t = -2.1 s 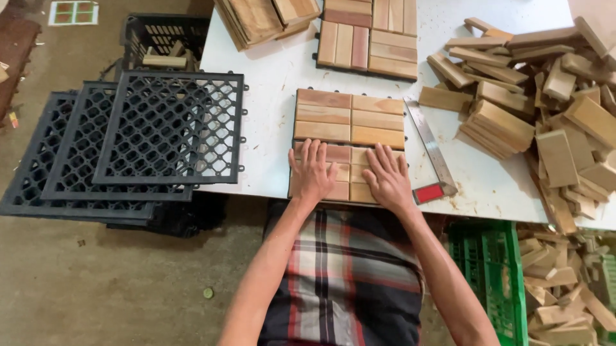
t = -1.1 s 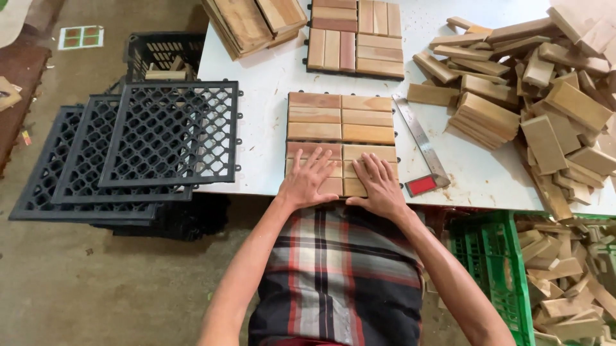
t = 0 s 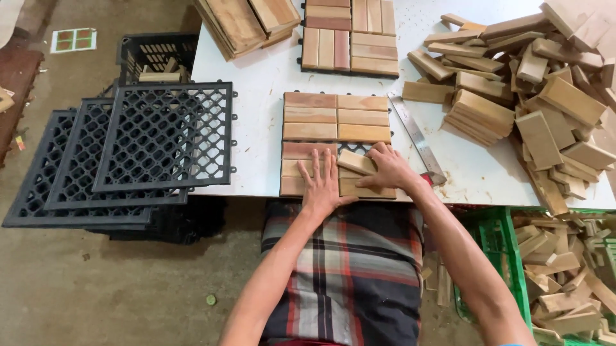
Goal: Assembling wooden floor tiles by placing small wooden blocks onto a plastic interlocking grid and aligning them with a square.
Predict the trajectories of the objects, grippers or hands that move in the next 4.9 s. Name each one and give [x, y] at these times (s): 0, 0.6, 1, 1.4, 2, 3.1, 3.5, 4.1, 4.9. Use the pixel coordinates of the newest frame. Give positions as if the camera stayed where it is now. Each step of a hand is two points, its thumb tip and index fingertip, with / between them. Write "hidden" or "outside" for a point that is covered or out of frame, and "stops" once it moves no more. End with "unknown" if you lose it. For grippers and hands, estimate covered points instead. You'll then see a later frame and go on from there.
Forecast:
bunch of three pale wooden slats: [364, 172] [363, 179] [383, 158] [387, 156] [375, 157] [367, 161] [370, 163] [369, 161] [370, 169]
left hand: [357, 201]/[333, 156] [357, 200]/[333, 156] [361, 197]/[334, 156] [361, 197]/[335, 156] [361, 198]/[336, 156] [354, 195]/[346, 160] [358, 207]/[357, 171] [352, 199]/[355, 170] [353, 203]/[354, 175]
right hand: [358, 183]/[367, 159] [365, 203]/[368, 172] [367, 172]/[388, 164] [375, 168]/[397, 159] [358, 168]/[380, 155] [355, 167]/[363, 148] [376, 169]/[393, 154] [364, 174]/[381, 155] [350, 153]/[362, 143]

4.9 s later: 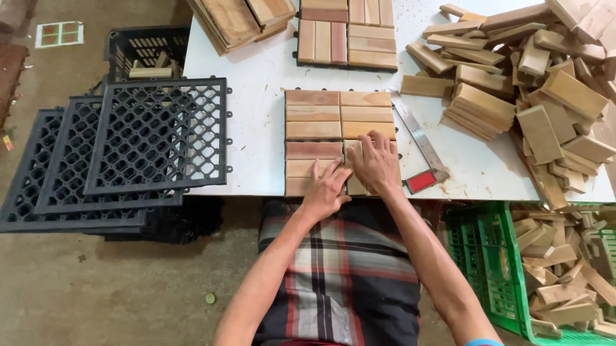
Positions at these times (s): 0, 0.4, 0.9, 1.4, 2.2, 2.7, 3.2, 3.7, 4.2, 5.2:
wooden slat tile on black plastic grid: [342, 142] [342, 144] [334, 140] [316, 151] [328, 141] [327, 135] stops
bunch of three pale wooden slats: [370, 168] [371, 169] [370, 155] [300, 111] stops
tan wooden slat: [314, 130] [314, 130] [314, 130] [314, 130] [314, 130] [314, 130] [314, 130] [314, 130] [352, 141] [353, 160]
pair of pinkish wooden slats: [313, 106] [313, 106] [313, 106] [313, 106] [313, 106] [313, 106] [313, 106] [313, 106] [313, 106] [353, 178]
left hand: [352, 201]/[352, 173] [354, 201]/[349, 167] [319, 161]/[308, 150] [323, 191]/[314, 177] [311, 178]/[304, 169] [301, 171]/[277, 157] [300, 172]/[277, 158] [312, 170]/[310, 153] [355, 191]/[336, 152] [352, 188]/[336, 159]
right hand: [348, 151]/[360, 141] [347, 156]/[357, 142] [347, 194]/[348, 162] [368, 174]/[383, 149] [347, 185]/[381, 152] [375, 152]/[386, 134] [377, 153]/[384, 134] [348, 192]/[358, 152] [353, 173]/[365, 141] [362, 181]/[362, 149]

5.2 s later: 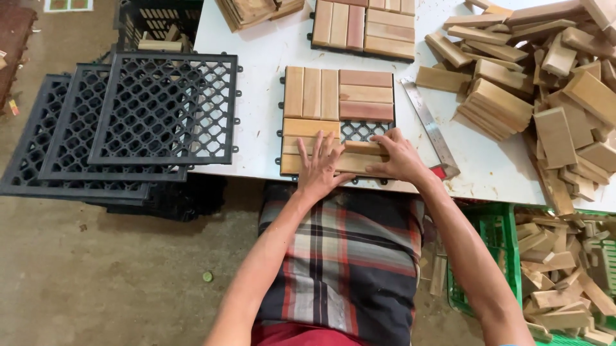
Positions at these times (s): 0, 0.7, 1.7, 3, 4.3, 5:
tan wooden slat: [364, 147] [342, 141] [332, 130] [387, 151] [389, 158] [389, 158]
pair of pinkish wooden slats: [363, 165] [364, 163] [371, 143] [359, 149] [360, 155] [360, 155]
left hand: [358, 177]/[344, 147] [341, 160]/[316, 143] [331, 149]/[313, 139] [358, 183]/[343, 146] [357, 175]/[351, 144] [351, 140]/[348, 126]
right hand: [369, 172]/[372, 139] [373, 186]/[377, 154] [354, 161]/[375, 153] [390, 166]/[398, 152] [375, 185]/[400, 167] [405, 175]/[397, 179]

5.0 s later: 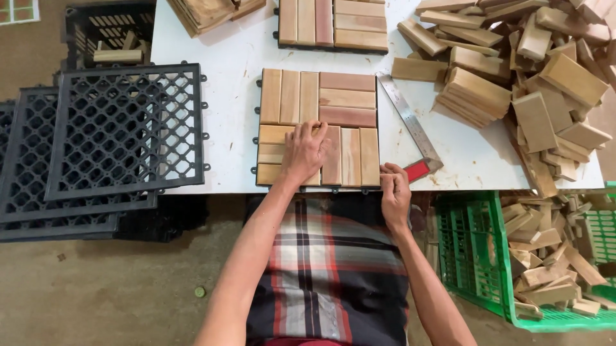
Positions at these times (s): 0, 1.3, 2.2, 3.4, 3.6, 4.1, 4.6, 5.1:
left hand: [330, 141]/[325, 126] [322, 144]/[331, 133] [317, 150]/[328, 136] [320, 152]/[324, 143] [319, 151]/[324, 142] [324, 150]/[324, 146] stops
right hand: [387, 174]/[380, 177] [345, 147]/[362, 126] [344, 124]/[350, 118] [327, 102]/[326, 81] [324, 98]/[322, 82] [302, 129]/[303, 89] [296, 124]/[299, 92] [279, 120]/[285, 93]

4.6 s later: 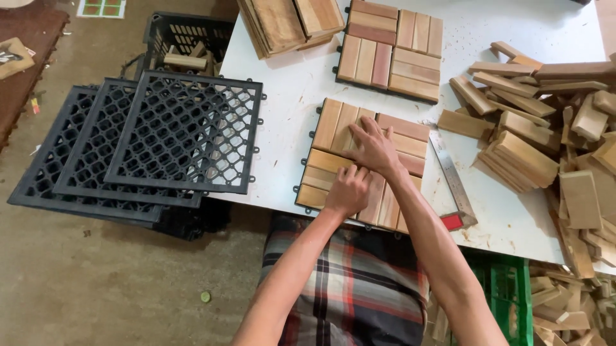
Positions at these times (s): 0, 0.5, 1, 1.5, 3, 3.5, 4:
metal try square with red handle: [453, 186] [453, 186] [453, 186] [453, 186] [452, 201] [473, 199] [485, 198]
left hand: [363, 186]/[366, 182] [364, 187]/[364, 183] [363, 175]/[360, 165] [358, 199]/[361, 168] [321, 217]/[300, 177] [316, 181]/[303, 160] [320, 176]/[302, 159]
right hand: [341, 155]/[349, 126] [326, 148]/[337, 125] [362, 194]/[368, 179] [368, 194]/[369, 181] [427, 252]/[442, 226] [500, 233]/[502, 225] [507, 223]/[510, 223]

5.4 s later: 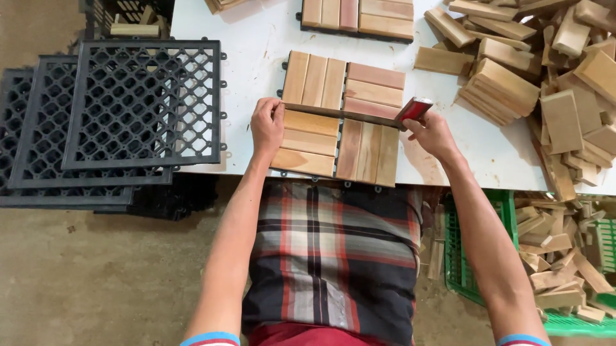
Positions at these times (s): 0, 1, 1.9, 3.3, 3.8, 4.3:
wooden slat tile on black plastic grid: [341, 117] [341, 117] [341, 117] [357, 146] stops
metal try square with red handle: [361, 116] [359, 117] [359, 115] [372, 150] [378, 150] [373, 143]
left hand: [281, 103]/[283, 105] [279, 103]/[280, 106] [281, 99]/[278, 109] [308, 159]/[297, 153] [311, 115]/[310, 114] [303, 117]/[303, 120]
right hand: [404, 122]/[402, 117] [403, 124]/[402, 120] [404, 124]/[405, 121] [414, 180]/[415, 180] [421, 169]/[422, 162] [417, 157]/[420, 152]

